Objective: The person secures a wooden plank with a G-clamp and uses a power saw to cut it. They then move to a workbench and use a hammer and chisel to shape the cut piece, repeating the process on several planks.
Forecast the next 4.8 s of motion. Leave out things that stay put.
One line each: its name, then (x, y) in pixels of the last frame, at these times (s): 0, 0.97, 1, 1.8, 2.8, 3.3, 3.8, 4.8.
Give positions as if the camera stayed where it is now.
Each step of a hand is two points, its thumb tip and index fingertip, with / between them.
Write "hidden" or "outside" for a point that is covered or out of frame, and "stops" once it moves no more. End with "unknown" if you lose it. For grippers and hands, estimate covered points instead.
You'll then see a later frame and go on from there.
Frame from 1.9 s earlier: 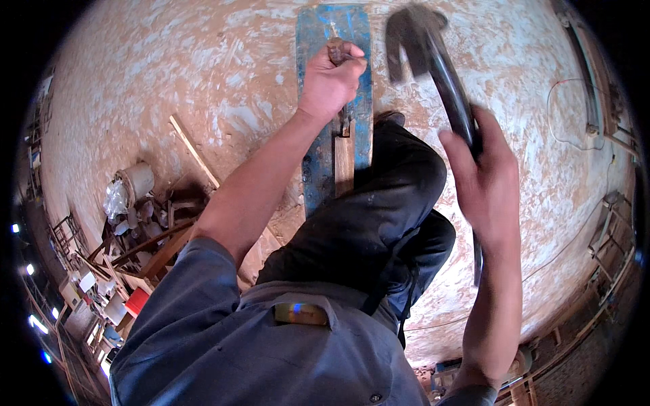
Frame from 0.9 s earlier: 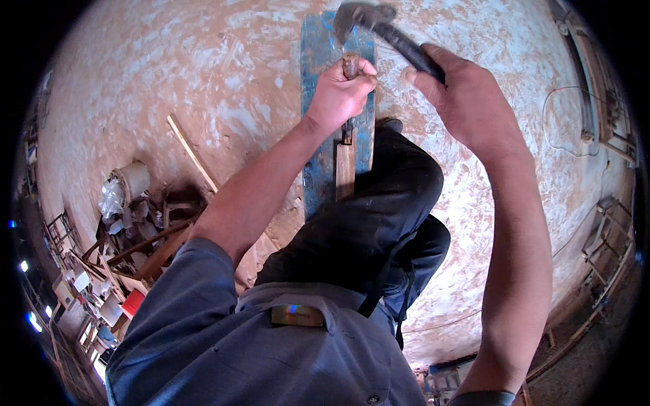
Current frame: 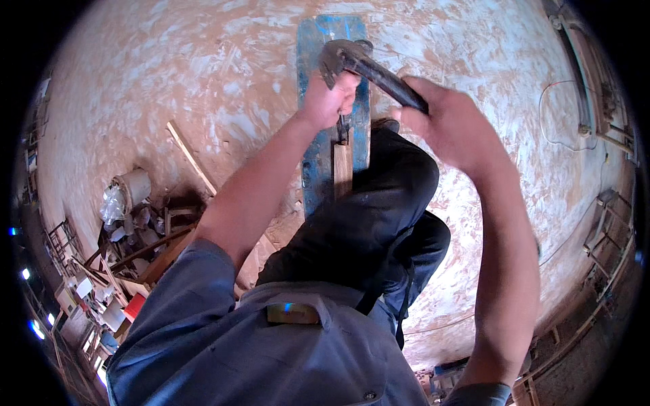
claw hammer with black handle: (394, 87) (456, 231) (456, 232) (456, 252) (482, 333) (550, 328) (577, 319) (600, 310)
wooden-handled chisel: (342, 104) (339, 111) (340, 111) (319, 67) (474, 113) (607, 272) (604, 310) (616, 291)
short curved wood piece with notched ends: (343, 178) (343, 178) (343, 178) (343, 178) (547, 174) (616, 312) (605, 326) (616, 305)
left hand: (359, 79)/(354, 82) (363, 100)/(362, 93) (363, 103)/(363, 95) (344, 69)/(340, 63) (488, 126)/(490, 100) (601, 283)/(607, 269) (600, 321)/(600, 310) (615, 297)/(614, 294)
right hand: (398, 114)/(407, 94) (430, 256)/(438, 245) (430, 258)/(438, 246) (437, 273)/(439, 260) (474, 343)/(467, 340) (551, 328)/(547, 326) (577, 320)/(576, 318) (601, 308)/(600, 308)

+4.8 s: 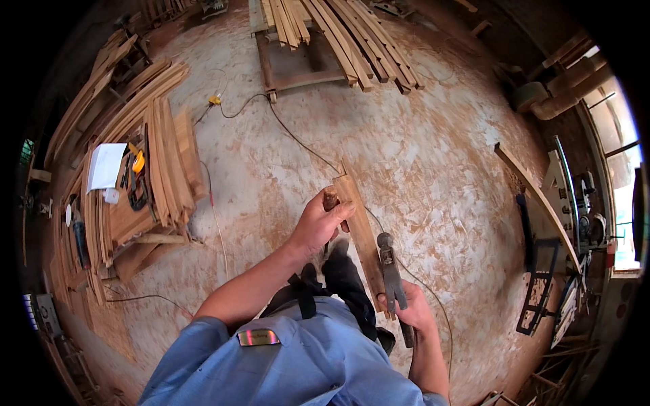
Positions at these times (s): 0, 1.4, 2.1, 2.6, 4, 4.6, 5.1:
claw hammer with black handle: (393, 287) (391, 158) (400, 152) (399, 159) (398, 143) (391, 154) (392, 156)
wooden-handled chisel: (330, 211) (332, 97) (330, 95) (330, 99) (322, 96) (323, 97) (315, 94)
short curved wood piece with notched ends: (362, 239) (394, 106) (393, 105) (390, 110) (385, 99) (375, 106) (381, 108)
long light curved plank with notch: (317, 32) (337, 16) (338, 18) (333, 12) (339, 21) stops
left hand: (352, 204)/(349, 204) (343, 98)/(336, 104) (343, 90)/(341, 96) (343, 93)/(340, 100) (335, 89)/(331, 95) (333, 88)/(332, 94) (333, 91)/(323, 101)
right hand: (382, 299)/(386, 296) (379, 153)/(381, 159) (391, 154)/(392, 157) (393, 161)/(393, 165) (389, 142)/(388, 146) (386, 158)/(386, 158) (387, 162)/(386, 161)

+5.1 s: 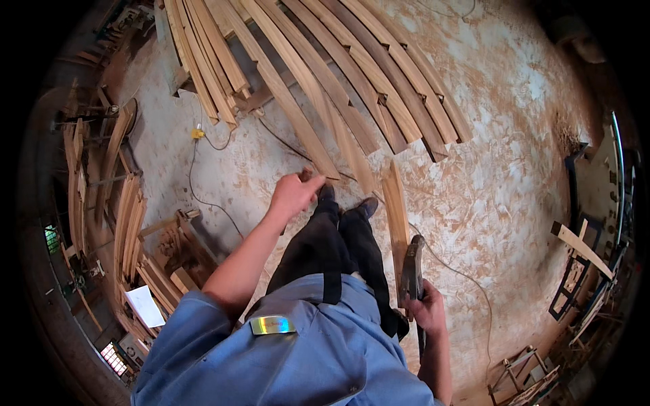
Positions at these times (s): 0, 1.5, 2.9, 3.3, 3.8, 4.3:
claw hammer with black handle: (415, 279) (424, 283) (425, 283) (428, 282) (440, 264) (455, 226)
wooden-handled chisel: (299, 191) (349, 207) (331, 95) (310, 118) (302, 129) (366, 176)
short curved wood piece with notched ends: (398, 228) (414, 232) (418, 232) (421, 230) (430, 204) (440, 167)
long dark curved plank with mortises: (313, 59) (313, 59) (304, 43) (307, 46) (287, 54) (295, 33)
long light curved plank with notch: (272, 79) (261, 62) stops
long light curved plank with mortises: (305, 79) (292, 71) (274, 55) stops
left hand: (323, 177)/(314, 191) (362, 189)/(365, 192) (342, 95)/(333, 102) (321, 88)/(325, 93) (301, 100)/(318, 98) (389, 175)/(384, 177)
right hand: (406, 298)/(407, 290) (416, 291)/(415, 283) (415, 295)/(416, 289) (415, 293)/(417, 286) (420, 273)/(425, 267) (436, 237)/(433, 218)

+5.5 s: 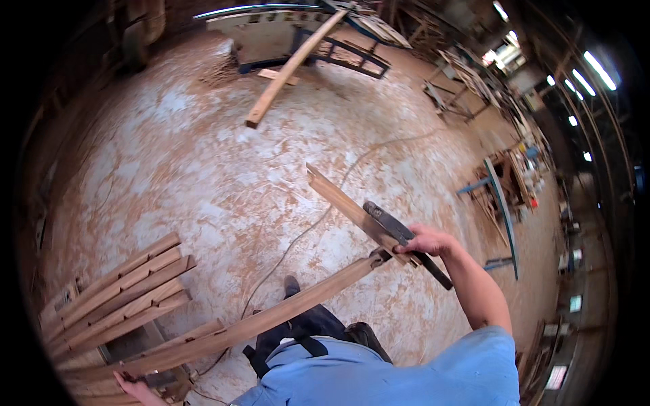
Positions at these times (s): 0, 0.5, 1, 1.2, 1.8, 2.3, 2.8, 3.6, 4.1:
claw hammer with black handle: (404, 236) (426, 232) (454, 232) (475, 219) (514, 241) (533, 270) (528, 283) (515, 294) (517, 293)
wooden-handled chisel: hidden hidden hidden (377, 116) (494, 170) (515, 157) (504, 206) (502, 233) (499, 235)
short curved wood piece with notched ends: (355, 213) (401, 205) (450, 199) (476, 182) (521, 222) (544, 265) (534, 277) (518, 286) (518, 285)
long dark curved plank with mortises: (188, 350) (218, 330) (310, 185) (383, 160) (501, 184) (516, 192) (507, 201) (503, 231) (498, 229)
left hand: (113, 372)/(116, 365) (87, 394)/(78, 376) (265, 79)/(273, 70) (386, 89)/(382, 85) (499, 159)/(495, 165) (520, 152)/(517, 154) (507, 200)/(505, 202) (504, 228)/(502, 231) (500, 230)/(497, 233)
right hand: (394, 252)/(392, 246) (417, 230)/(411, 232) (452, 230)/(447, 227) (472, 213)/(469, 218) (509, 234)/(512, 235) (533, 264)/(532, 270) (528, 278)/(525, 282) (516, 289)/(513, 292) (517, 287)/(514, 291)

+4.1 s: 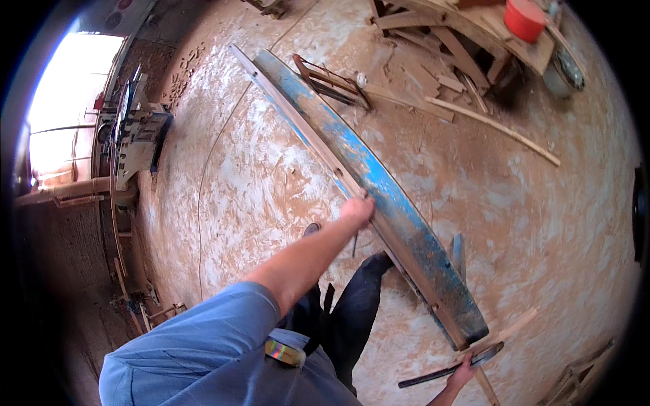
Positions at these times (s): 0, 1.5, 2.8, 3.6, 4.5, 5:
claw hammer with black handle: (462, 364) (245, 85) (307, 121) (302, 128) (310, 128) (310, 127)
wooden-handled chisel: (359, 221) (215, 89) (197, 59) (238, 69) (215, 58) (212, 55)
short curved wood piece with notched ends: (500, 336) (229, 86) (193, 50) (244, 59) (214, 44) (209, 46)
long dark curved plank with mortises: (361, 201) (221, 79) (287, 100) (286, 104) (290, 99) (288, 97)
left hand: (371, 201)/(366, 212) (218, 94)/(223, 79) (198, 50)/(200, 53) (242, 61)/(243, 64) (220, 48)/(221, 49) (216, 45)/(218, 45)
right hand: (470, 351)/(474, 351) (226, 89)/(258, 89) (300, 124)/(309, 115) (294, 130)/(302, 117) (303, 132)/(314, 117) (304, 131)/(315, 115)

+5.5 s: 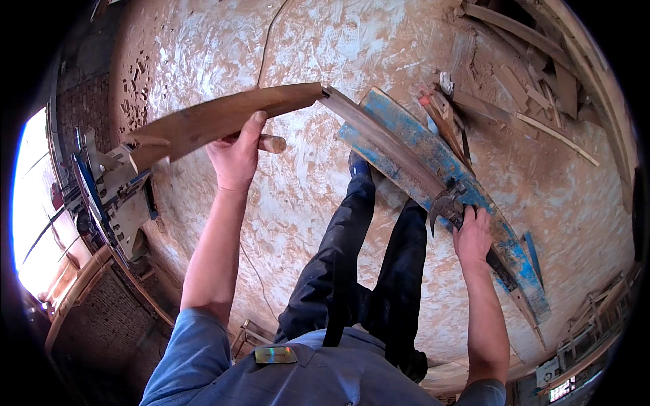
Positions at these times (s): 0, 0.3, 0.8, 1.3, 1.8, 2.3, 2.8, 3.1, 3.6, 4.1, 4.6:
claw hammer with black handle: (468, 229) (468, 229) (467, 231) (470, 233) (476, 234) (473, 300) (477, 277) (482, 269) (501, 343) (508, 401) (513, 294)
wooden-handled chisel: (259, 142) (279, 153) (282, 156) (293, 156) (305, 146) (286, 137) (301, 139) (300, 146) (312, 149) stops
short curved wood piece with notched ends: (225, 116) (242, 131) (242, 141) (247, 139) (279, 113) (325, 115) (344, 104) (346, 115) (319, 118) stops
long dark curved plank with mortises: (447, 200) (449, 202) (448, 201) (454, 207) (439, 224) stops
left hand: (260, 113)/(253, 96) (279, 124)/(265, 102) (283, 126)/(272, 106) (292, 128)/(286, 117) (310, 122)/(299, 106) (328, 124)/(313, 104) (345, 125)/(323, 98) (344, 134)/(320, 108) (350, 145)/(316, 91) (352, 145)/(321, 95) (351, 149)/(324, 97)
right hand: (457, 229)/(469, 207) (458, 229)/(469, 207) (457, 228)/(468, 208) (459, 233)/(471, 211) (464, 239)/(480, 222) (421, 327)/(441, 307) (437, 328)/(440, 288) (443, 322)/(444, 309) (438, 379)/(450, 336) (444, 366)/(459, 355) (455, 341)/(468, 326)

